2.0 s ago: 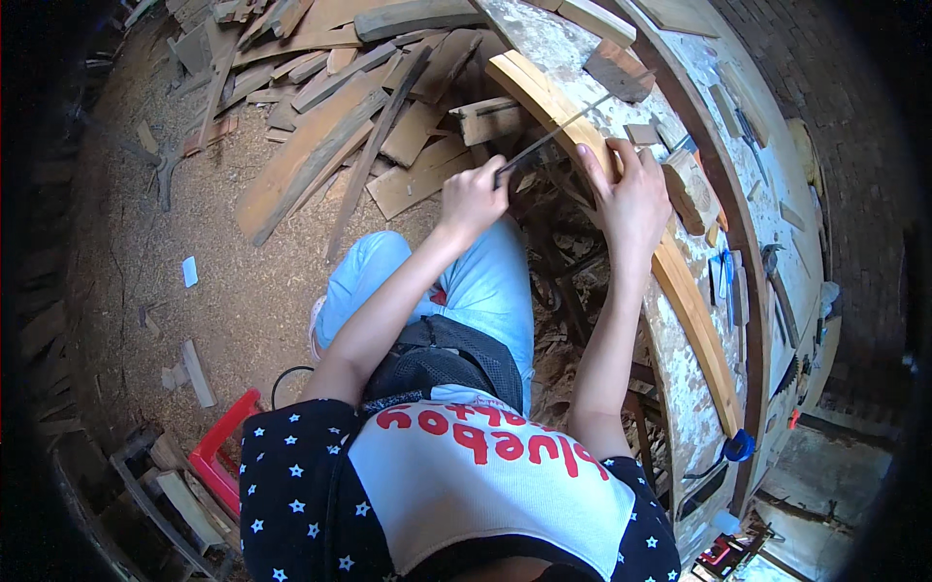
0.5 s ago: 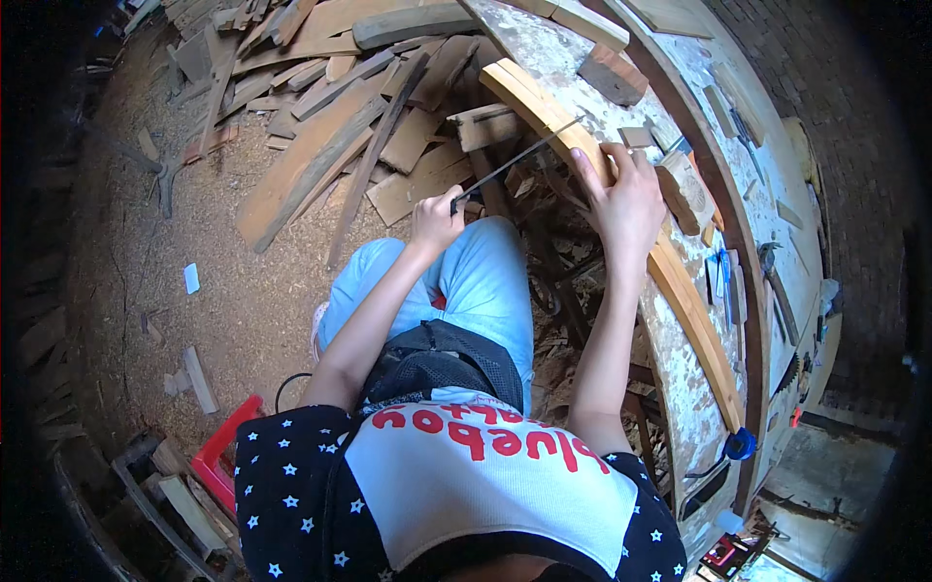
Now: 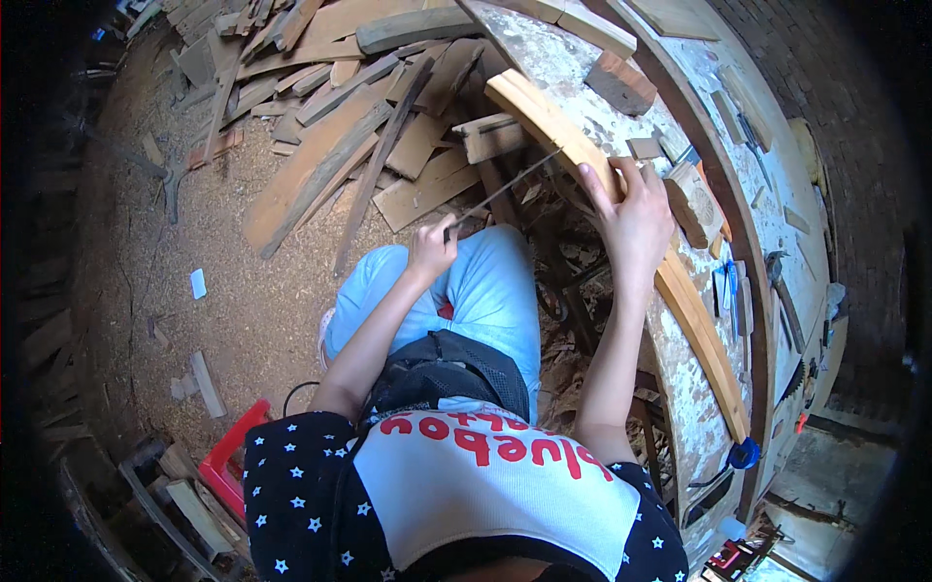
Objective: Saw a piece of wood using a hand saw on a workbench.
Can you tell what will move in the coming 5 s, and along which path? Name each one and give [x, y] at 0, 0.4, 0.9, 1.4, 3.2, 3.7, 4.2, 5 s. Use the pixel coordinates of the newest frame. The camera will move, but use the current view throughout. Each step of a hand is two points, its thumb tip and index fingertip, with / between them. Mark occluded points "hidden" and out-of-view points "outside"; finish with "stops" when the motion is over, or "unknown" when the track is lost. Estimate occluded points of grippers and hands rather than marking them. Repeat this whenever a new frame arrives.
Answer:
thin hand saw with black handle: [502, 191] [501, 206] [494, 195] [490, 193] [559, 115] [565, 113] [542, 116] [556, 112]
left hand: [459, 228]/[459, 220] [461, 238]/[463, 230] [451, 228]/[456, 214] [453, 234]/[454, 220] [517, 172]/[507, 188] [515, 171]/[509, 177] [499, 178]/[497, 181] [508, 169]/[509, 170]

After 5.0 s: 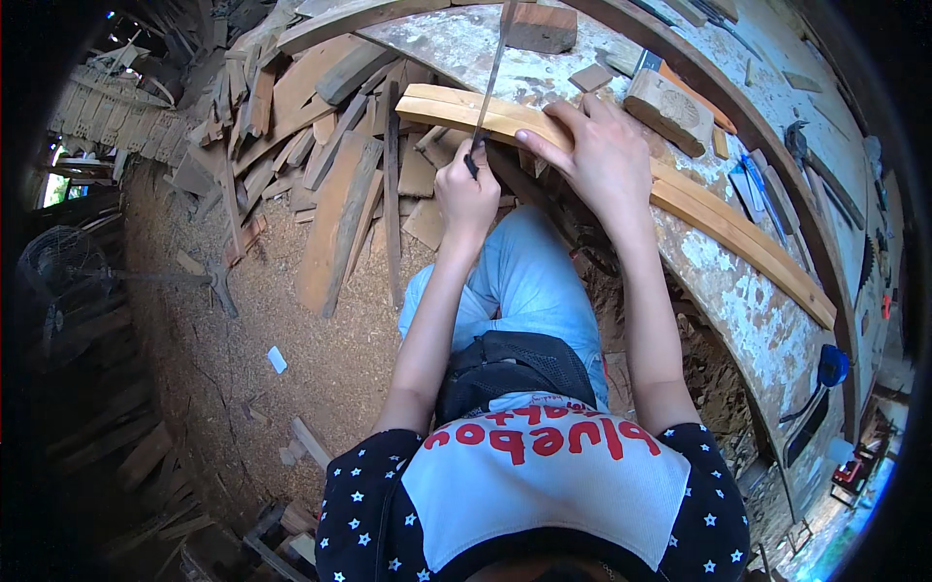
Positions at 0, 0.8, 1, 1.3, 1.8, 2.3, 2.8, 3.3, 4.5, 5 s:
thin hand saw with black handle: [491, 84] [491, 90] [474, 132] [489, 102] [487, 126] [493, 139] [502, 139] [506, 135] [450, 169] [438, 137]
left hand: [474, 159]/[478, 160] [472, 164]/[477, 168] [464, 188]/[467, 191] [473, 170]/[476, 168] [472, 180]/[473, 183] [473, 198]/[469, 198] [478, 205]/[477, 203] [468, 201]/[467, 195] [455, 210]/[457, 217] [455, 200]/[461, 220]

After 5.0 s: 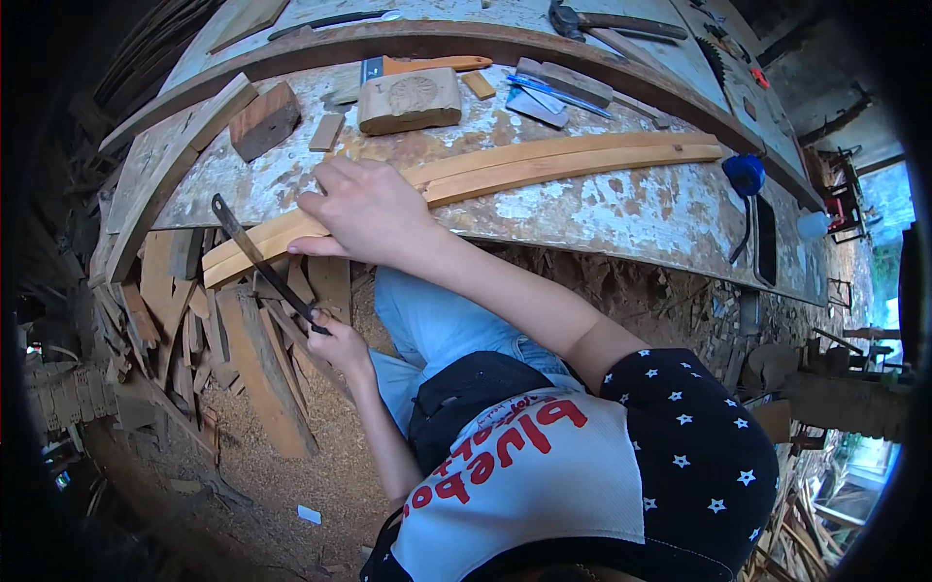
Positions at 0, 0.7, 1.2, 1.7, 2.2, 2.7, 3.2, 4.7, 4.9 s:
thin hand saw with black handle: [265, 268] [296, 297] [285, 268] [301, 292] [297, 338] [265, 228] [265, 229] [281, 258] [252, 226]
left hand: [313, 308]/[333, 317] [318, 317]/[325, 315] [321, 311]/[341, 324] [321, 327]/[339, 337] [327, 368]/[344, 377] [296, 297]/[317, 319] [299, 296]/[319, 319] [308, 306]/[311, 298] [301, 284]/[305, 281]

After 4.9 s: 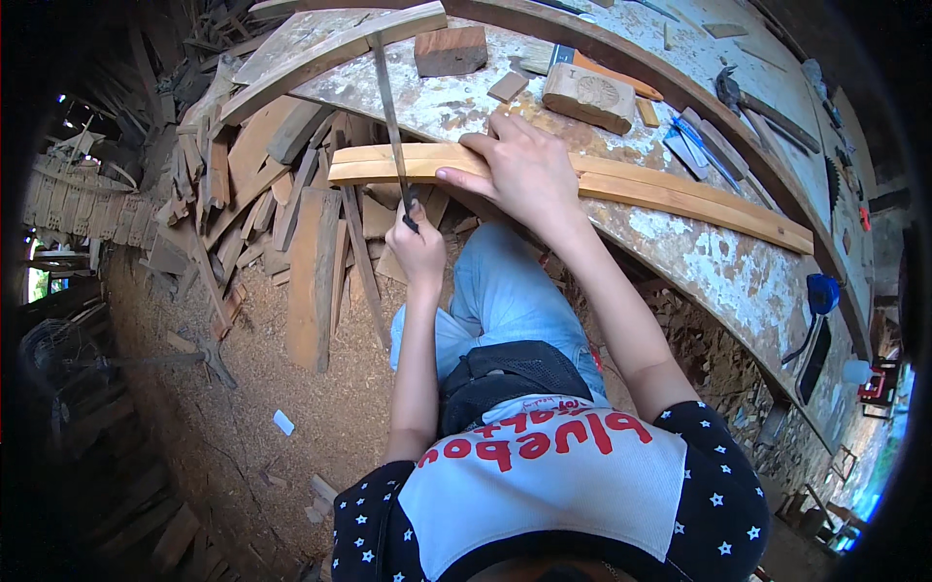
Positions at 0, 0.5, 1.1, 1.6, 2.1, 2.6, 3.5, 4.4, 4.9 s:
thin hand saw with black handle: [395, 134] [406, 164] [413, 187] [413, 178] [414, 153] [404, 224] [402, 143] stops
left hand: [417, 205]/[419, 204] [410, 225]/[419, 244] [417, 233]/[422, 239] [418, 237]/[424, 245] [415, 236]/[419, 228] [406, 269]/[413, 284] [408, 213]/[414, 242] stops

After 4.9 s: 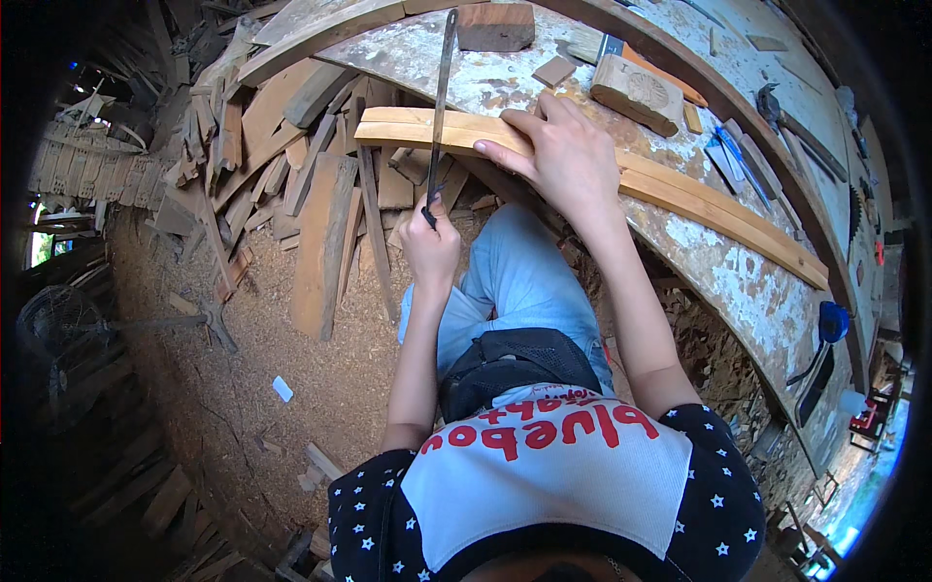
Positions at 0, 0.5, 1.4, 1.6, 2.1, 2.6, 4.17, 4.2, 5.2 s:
thin hand saw with black handle: [438, 119] [438, 119] [437, 118] [437, 133] [443, 97] [435, 117] [413, 135] [409, 156] [427, 143]
left hand: [436, 193]/[439, 215] [438, 191]/[442, 217] [440, 196]/[445, 195] [440, 200]/[445, 194] [443, 177]/[449, 180] [443, 191]/[448, 208] [431, 199]/[435, 216] [428, 206]/[432, 222] [432, 210]/[437, 208]

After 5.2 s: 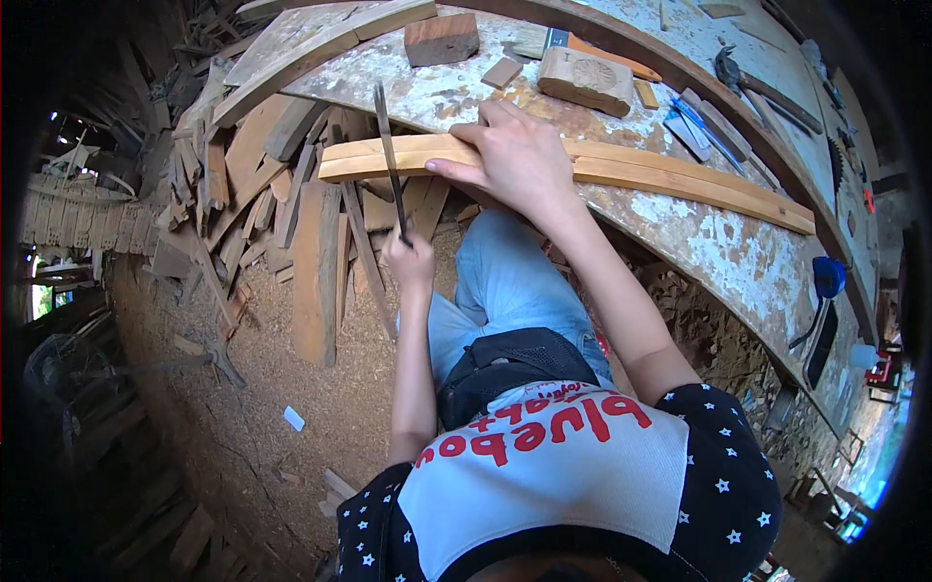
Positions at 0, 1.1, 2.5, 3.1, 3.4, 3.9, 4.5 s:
thin hand saw with black handle: [392, 163] [396, 193] [395, 154] [403, 178] [398, 211] [401, 185] [403, 198]
left hand: [406, 227]/[411, 224] [408, 240]/[414, 245] [408, 224]/[414, 218] [404, 232]/[408, 224] [405, 245]/[409, 242] [407, 240]/[414, 239] [407, 260]/[414, 273]
right hand: [431, 172]/[461, 137] [428, 179]/[455, 135] [432, 174]/[462, 123] [435, 174]/[468, 124] [428, 172]/[461, 121] [434, 173]/[467, 122] [437, 161]/[465, 112]

